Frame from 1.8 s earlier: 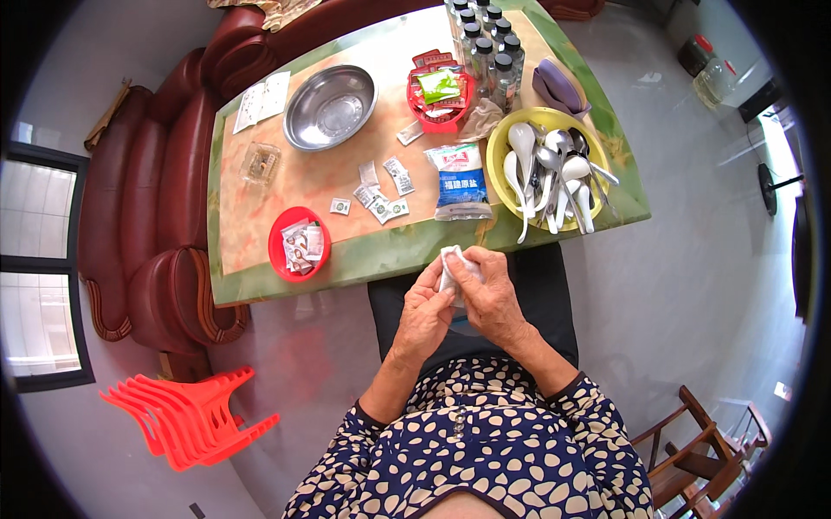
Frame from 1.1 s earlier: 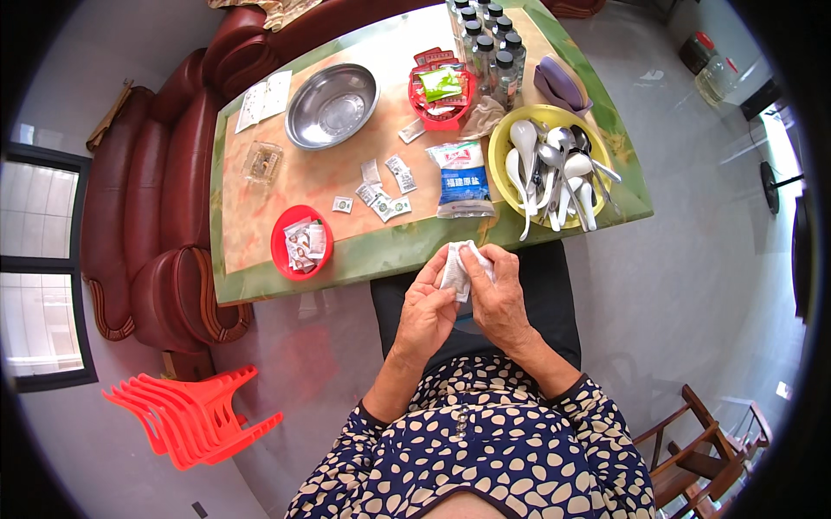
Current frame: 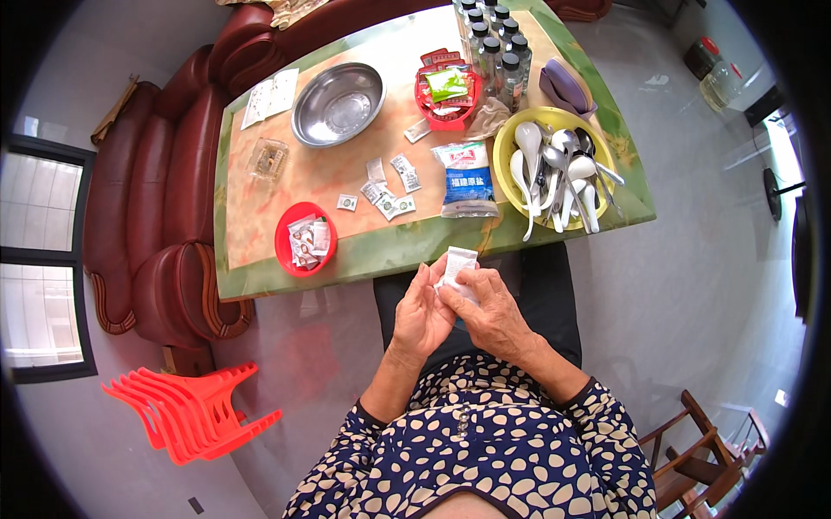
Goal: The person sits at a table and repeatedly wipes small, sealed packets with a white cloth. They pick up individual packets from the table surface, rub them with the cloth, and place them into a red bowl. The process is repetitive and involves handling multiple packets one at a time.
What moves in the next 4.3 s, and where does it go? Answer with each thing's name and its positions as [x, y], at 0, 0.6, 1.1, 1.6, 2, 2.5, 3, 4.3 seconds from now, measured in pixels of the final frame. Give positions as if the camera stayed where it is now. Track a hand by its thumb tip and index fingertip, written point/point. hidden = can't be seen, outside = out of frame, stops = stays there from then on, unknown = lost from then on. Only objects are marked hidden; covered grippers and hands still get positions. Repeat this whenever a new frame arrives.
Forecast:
white cloth: [454, 287] [449, 282] [464, 301] [460, 270] [457, 285] [455, 283] [455, 269] [465, 283]
long white sealed packet: [460, 266] [459, 267] [447, 268] [453, 275] [448, 267] [446, 275] [440, 270] [437, 274]
left hand: [420, 265]/[456, 253] [426, 271]/[452, 255] [437, 275]/[442, 251] [447, 283]/[457, 258] [436, 275]/[443, 254] [437, 276]/[438, 264] [446, 283]/[452, 261] [425, 275]/[438, 256]
right hand: [463, 311]/[445, 289] [461, 308]/[445, 284] [468, 323]/[452, 297] [463, 297]/[451, 265] [461, 309]/[446, 283] [464, 297]/[451, 272] [451, 299]/[444, 265] [469, 310]/[459, 279]

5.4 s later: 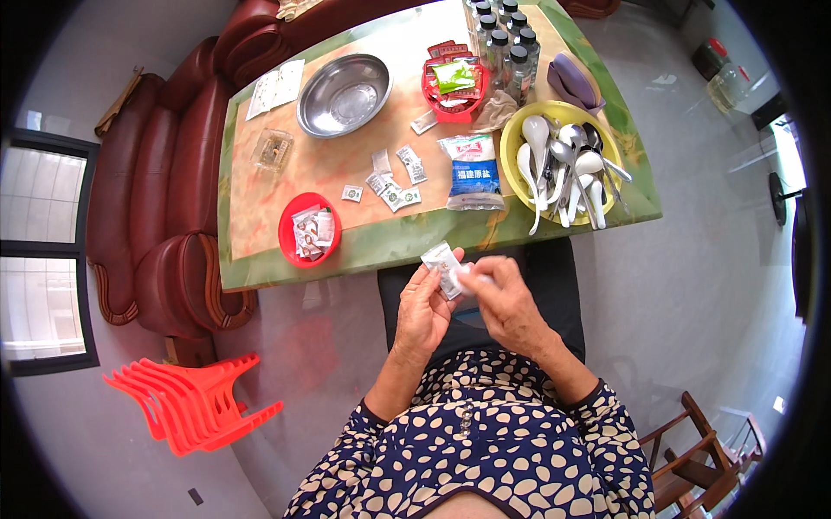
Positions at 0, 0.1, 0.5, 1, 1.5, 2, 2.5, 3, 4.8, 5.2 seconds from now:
white cloth: [464, 275] [468, 252] [455, 274] [459, 273] [458, 301] [454, 274] [458, 267] [453, 297] [454, 268] [455, 302]
left hand: [434, 269]/[447, 250] [436, 270]/[451, 252] [427, 264]/[453, 251] [442, 278]/[452, 260] [434, 274]/[444, 254] [433, 271]/[442, 252] [453, 287]/[458, 259] [441, 282]/[449, 255] [441, 281]/[446, 254] [433, 280]/[434, 255]
right hand: [479, 299]/[463, 274] [477, 284]/[466, 253] [461, 301]/[445, 273] [467, 300]/[453, 268] [477, 309]/[459, 289] [465, 297]/[457, 266] [463, 291]/[451, 261] [468, 324]/[448, 300] [463, 297]/[449, 266] [464, 327]/[449, 303]

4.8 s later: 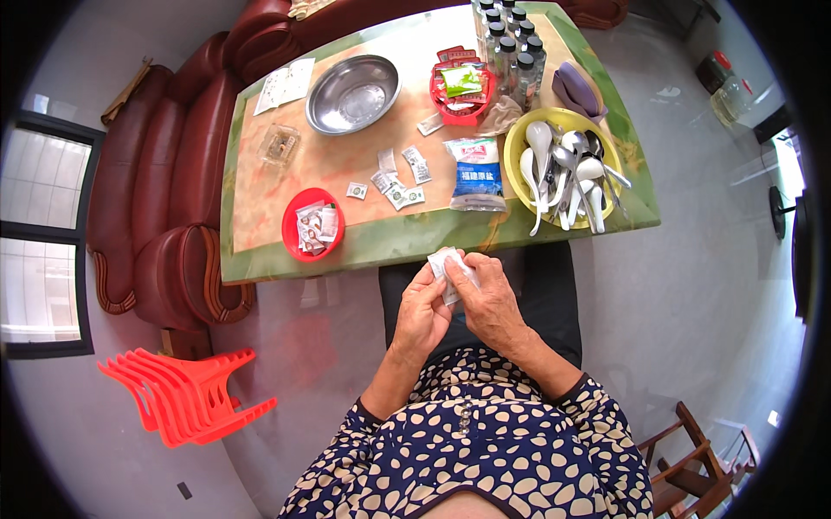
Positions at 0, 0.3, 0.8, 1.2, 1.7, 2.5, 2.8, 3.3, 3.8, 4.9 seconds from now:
white cloth: [457, 265] [456, 298] [447, 277] [438, 327] [442, 321] [454, 312] [456, 288] [462, 269] [460, 269] [463, 293]
long white sealed packet: [443, 272] [438, 271] [438, 264] [386, 264] [315, 229] hidden hidden hidden hidden hidden
small white packet with green logo: [399, 199] [399, 199] [399, 199] [399, 199] [399, 199] [398, 201] [409, 233] [449, 275] [449, 280] [441, 277]
left hand: [443, 277]/[449, 251] [435, 277]/[437, 252] [422, 268]/[440, 253] [382, 262]/[381, 251] [325, 227]/[318, 222] [405, 203]/[390, 203] [417, 235]/[417, 234] [458, 281]/[468, 267] [457, 287]/[467, 268] [444, 284]/[454, 267]
right hand: [464, 294]/[452, 262] [465, 324]/[451, 299] [454, 298]/[434, 273] [458, 337]/[442, 330] [459, 332]/[444, 325] [469, 325]/[456, 316] [470, 302]/[461, 291] [471, 292]/[460, 270] [470, 296]/[459, 266] [478, 311]/[459, 285]

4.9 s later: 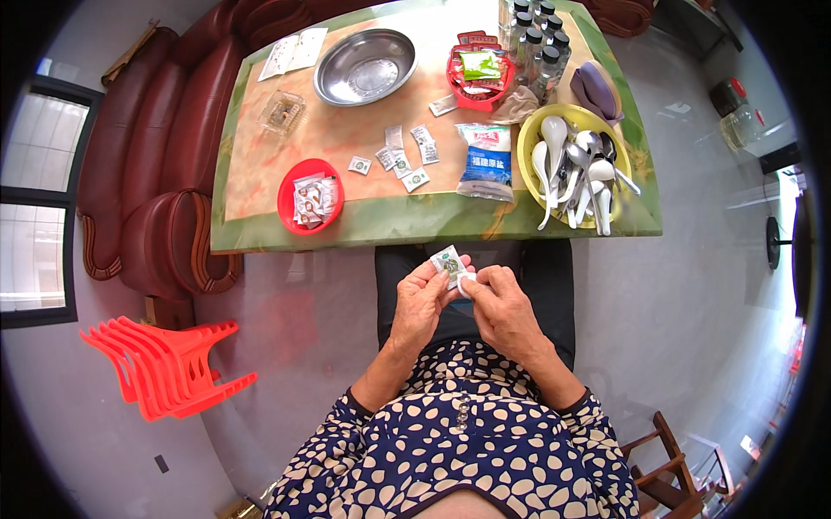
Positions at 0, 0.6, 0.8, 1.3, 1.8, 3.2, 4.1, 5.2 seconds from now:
white cloth: [466, 282] [454, 282] [462, 275] [457, 282] [449, 277] [455, 243] [459, 273] [449, 251]
left hand: [447, 270]/[458, 253] [436, 263]/[454, 253] [433, 262]/[449, 251] [435, 258]/[454, 249] stops
right hand: [479, 302]/[464, 273] [469, 304]/[451, 283] [476, 300]/[462, 275] [474, 303]/[453, 280] [461, 302]/[445, 276] [461, 275]/[454, 243] [465, 299]/[454, 272] [459, 277]/[440, 249]

